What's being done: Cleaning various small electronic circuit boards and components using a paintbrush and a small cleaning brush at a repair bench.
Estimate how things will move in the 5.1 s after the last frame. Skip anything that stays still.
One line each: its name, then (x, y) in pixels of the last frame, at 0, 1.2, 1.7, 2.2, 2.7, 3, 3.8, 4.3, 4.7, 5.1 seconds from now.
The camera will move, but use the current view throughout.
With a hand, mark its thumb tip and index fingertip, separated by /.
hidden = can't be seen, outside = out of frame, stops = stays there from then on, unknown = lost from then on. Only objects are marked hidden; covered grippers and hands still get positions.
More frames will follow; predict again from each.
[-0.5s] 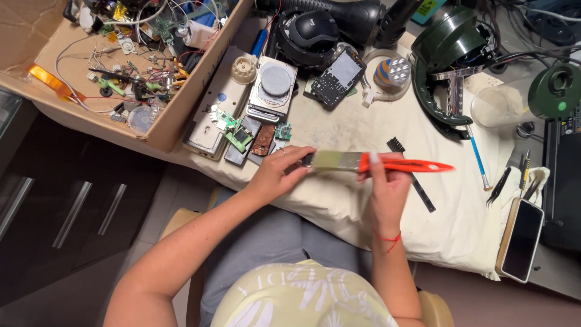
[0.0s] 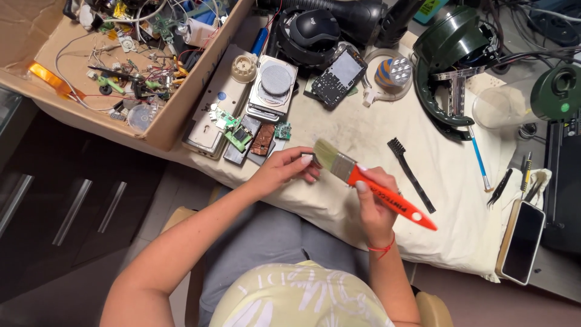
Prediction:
orange-handled paintbrush: (372, 185) (372, 198) (378, 197) (353, 209) (369, 204) (379, 192) (386, 195) (391, 184) (391, 190) (398, 188)
small black electronic component: (314, 160) (308, 157) (307, 156) (305, 149) (306, 152) (310, 154) (316, 162) stops
left hand: (308, 158)/(320, 153) (306, 160)/(316, 156) (307, 158)/(319, 154) (298, 145)/(316, 148) (302, 152)/(319, 143) (309, 157)/(318, 147) (310, 166)/(319, 154) (314, 170)/(322, 153) stops
right hand: (359, 179)/(362, 169) (358, 194)/(351, 187) (366, 190)/(362, 184) (337, 199)/(338, 192) (355, 193)/(349, 189) (369, 183)/(366, 178) (370, 183)/(377, 175) (382, 175)/(381, 170) (392, 178)/(380, 179) (392, 178)/(389, 171)

